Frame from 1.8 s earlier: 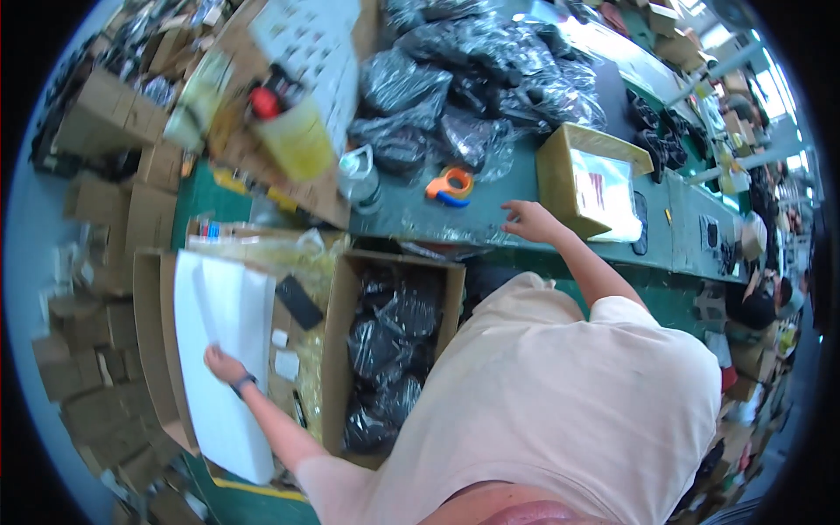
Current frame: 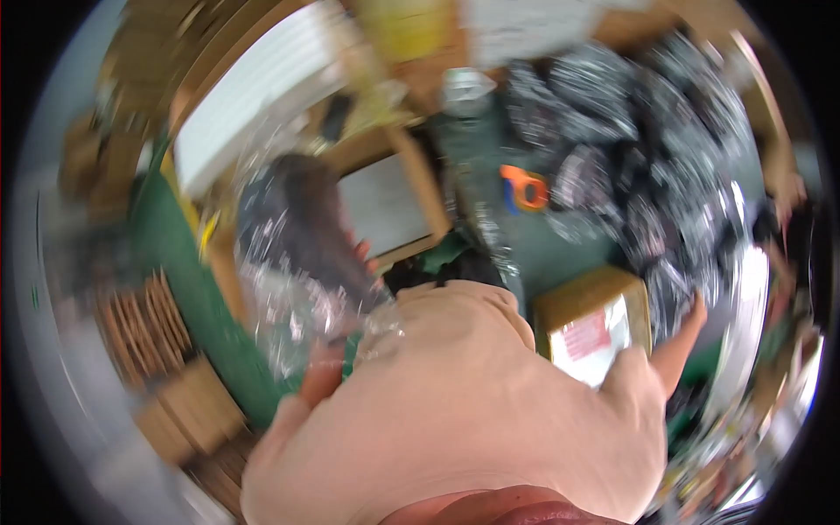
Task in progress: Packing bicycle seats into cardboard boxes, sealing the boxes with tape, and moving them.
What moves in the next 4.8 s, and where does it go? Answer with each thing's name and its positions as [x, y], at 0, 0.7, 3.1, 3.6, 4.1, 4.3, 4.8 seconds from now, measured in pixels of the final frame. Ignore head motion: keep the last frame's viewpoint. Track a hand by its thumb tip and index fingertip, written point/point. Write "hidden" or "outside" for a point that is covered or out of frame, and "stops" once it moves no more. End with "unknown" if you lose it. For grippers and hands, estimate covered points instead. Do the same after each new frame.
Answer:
bagged black bicycle seat: [304, 243] [254, 278] [265, 269] stops
bagged black bicycle seat: [669, 295] [395, 192] [294, 238] stops
bagged black bicycle seat: [591, 89] hidden [576, 77] [549, 164] [379, 222] [325, 242] [377, 233]
bagged black bicycle seat: [581, 184] [581, 184] [581, 184] [589, 184] [595, 185] [627, 196] [386, 215]
left hand: [318, 267]/[342, 242] [240, 282]/[246, 261] [513, 212]/[512, 183] [540, 248]/[536, 208] [327, 279]/[327, 240] [284, 261]/[289, 235] [369, 203]/[358, 187]
right hand: [702, 283]/[699, 284] [444, 203]/[444, 170] [590, 108]/[620, 92] [605, 205]/[624, 182] [595, 214]/[606, 206] [627, 243]/[624, 234] [404, 241]/[413, 237]

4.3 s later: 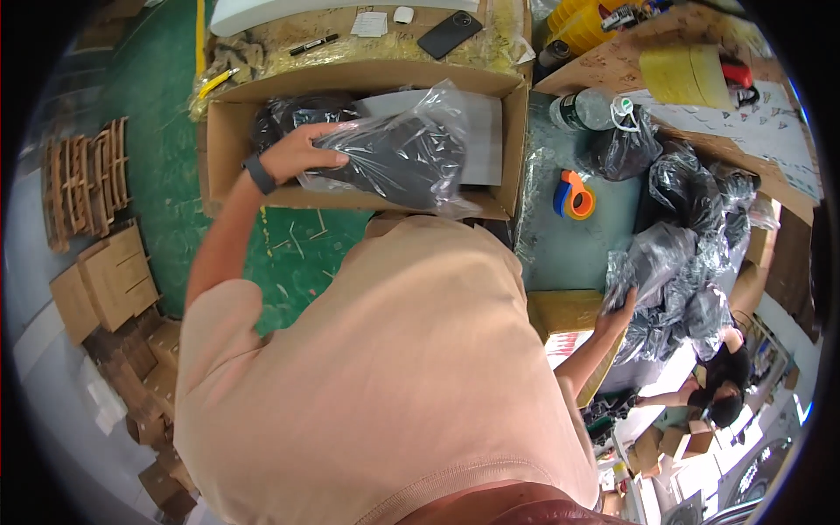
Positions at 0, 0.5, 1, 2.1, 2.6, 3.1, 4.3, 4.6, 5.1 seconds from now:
long cardboard box: [367, 138] [367, 138] [367, 138] [341, 153] [351, 127] [326, 133] [383, 153] [377, 160] [353, 191]
bagged black bicycle seat: [400, 157] [408, 161] [417, 149] [392, 151] [392, 151] [392, 151] hidden hidden hidden
bagged black bicycle seat: [652, 262] [473, 163] [475, 131] [437, 123] [437, 123] [437, 123] hidden hidden hidden
orange and blue tape dispenser: [574, 197] [574, 197] [574, 197] [574, 197] [574, 197] [574, 197] [575, 197] [580, 186] [376, 126]
left hand: [350, 159]/[362, 129] [421, 129]/[414, 106] [387, 170]/[383, 128] [223, 132]/[238, 140] [268, 192]/[271, 156] unknown
right hand: [633, 294]/[631, 284] [494, 204]/[489, 200] [467, 166]/[471, 166] [451, 116]/[485, 100] [419, 189]/[442, 132] [342, 73]/[345, 46] [542, 184]/[547, 182] [563, 192]/[569, 197] [352, 100]/[365, 104]

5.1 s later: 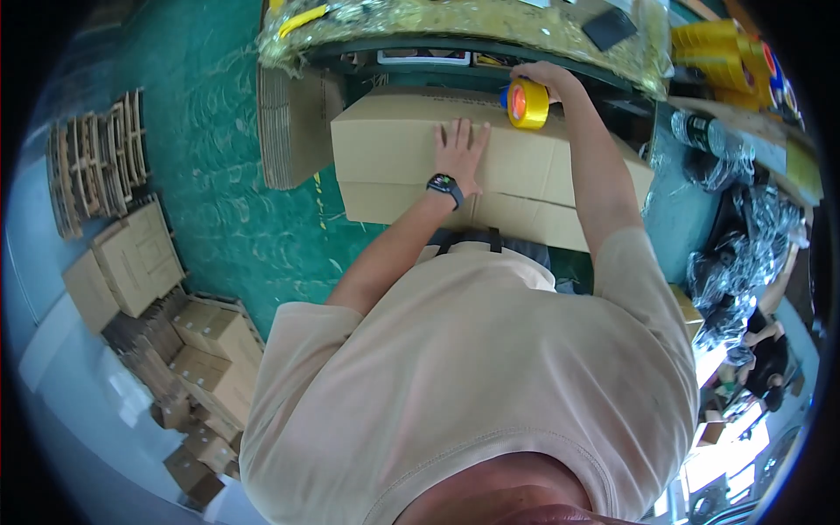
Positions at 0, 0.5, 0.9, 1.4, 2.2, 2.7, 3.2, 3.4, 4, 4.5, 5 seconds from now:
long cardboard box: [486, 171] [482, 152] [487, 126] [464, 143] [443, 132] [443, 132] [450, 123] [446, 129] [487, 155] [522, 157] [556, 165]
orange and blue tape dispenser: [525, 102] [514, 144] [491, 221] [476, 235] [445, 262] [311, 117] [331, 104] [402, 124] [605, 212] [593, 194] [571, 190]
left hand: [477, 187]/[482, 121] [481, 155]/[487, 89] [480, 122]/[487, 56] [501, 131]/[483, 96] [424, 210]/[438, 181] [283, 88]/[290, 80] [327, 73]/[328, 88] [356, 77]/[325, 75] [582, 161]/[572, 130] [574, 159]/[565, 127] [573, 158]/[562, 126]
right hand: [509, 70]/[515, 77] [523, 123]/[541, 121] [498, 198]/[511, 194] [477, 223]/[484, 208] [481, 254]/[462, 218] [342, 123]/[336, 103] [343, 118]/[350, 104] [418, 145]/[416, 125] [603, 233]/[604, 214] [585, 208]/[585, 201] [585, 188]/[577, 189]

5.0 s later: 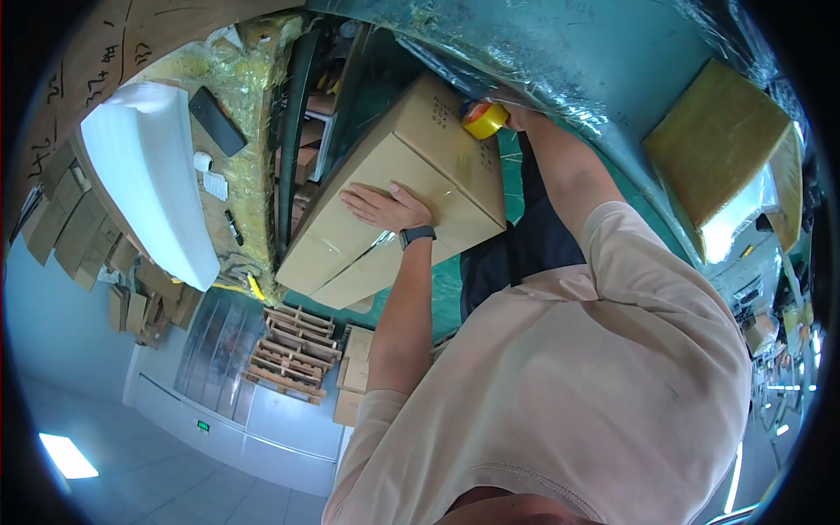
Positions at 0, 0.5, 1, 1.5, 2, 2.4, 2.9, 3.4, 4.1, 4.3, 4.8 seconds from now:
long cardboard box: [394, 203] [367, 226] [362, 221] stops
orange and blue tape dispenser: [483, 118] [496, 196] [239, 238] [223, 233] stops
small white label sticker: [215, 185] [215, 185] [215, 185] [214, 186] [252, 250] [394, 292] [441, 287] [447, 285] [436, 325] [439, 325] [446, 314]
left hand: [392, 180]/[349, 185] [394, 180]/[353, 180] [313, 254]/[301, 266] [312, 251]/[301, 262] [306, 263]/[293, 254] [384, 285]/[403, 266] [442, 281]/[450, 266] [430, 286]/[390, 261] [452, 322]/[442, 310] [456, 322]/[444, 305] [449, 323]/[417, 293]
right hand: [490, 98]/[492, 101] [493, 161]/[482, 182] [244, 254]/[231, 234] [221, 189]/[206, 185] [259, 251]/[247, 249] [408, 288]/[398, 280] [470, 285]/[464, 282] [462, 312]/[469, 309] [469, 330]/[463, 323] [473, 330]/[469, 327] [476, 333]/[478, 331]

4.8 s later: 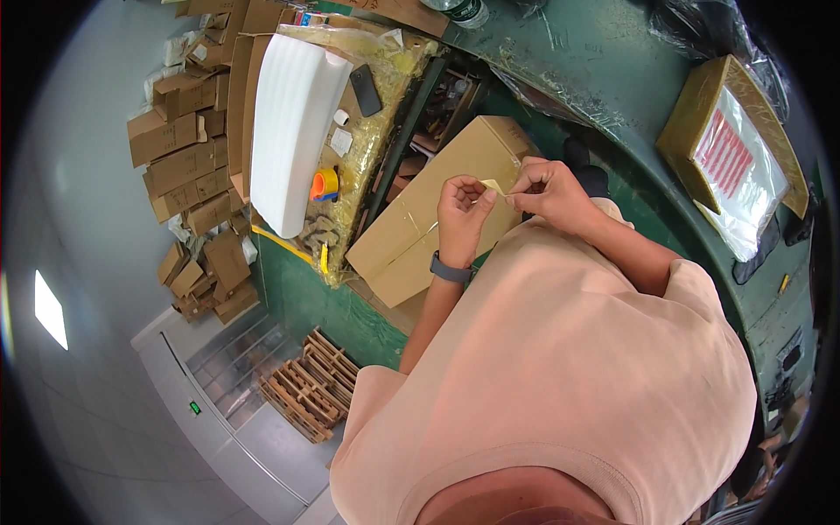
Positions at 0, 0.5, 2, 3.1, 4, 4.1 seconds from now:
long cardboard box: [433, 213] [433, 213] [433, 213] [459, 216] [473, 235] [471, 220]
small white label sticker: [492, 188] [496, 194] [540, 162] [507, 146] hidden hidden
left hand: [493, 192]/[475, 176] [495, 206]/[503, 198] [510, 177]/[512, 169] [493, 169]/[465, 154] [363, 287]/[380, 293] [368, 287]/[385, 291]
right hand: [513, 202]/[514, 201] [505, 217]/[513, 214] [541, 154]/[540, 160] [507, 124]/[517, 121] [313, 151]/[336, 154] [265, 216]/[288, 210]

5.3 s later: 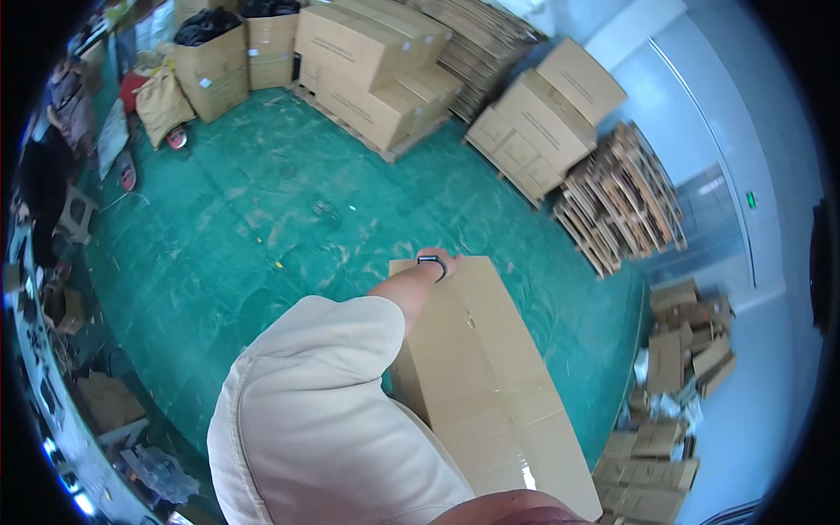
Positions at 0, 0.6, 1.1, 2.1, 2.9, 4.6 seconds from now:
long cardboard box: [492, 394] [507, 162] [464, 78] [441, 43] [425, 72] hidden
left hand: [456, 259]/[436, 262] [402, 100]/[383, 115] [364, 71]/[353, 91] [409, 47]/[409, 58] [408, 71]/[407, 76] [476, 271]/[465, 279]
right hand: [570, 168]/[558, 192] [507, 43]/[501, 59] [497, 54]/[495, 69] [461, 38]/[466, 47] [454, 37]/[459, 34] [325, 138]/[324, 140]

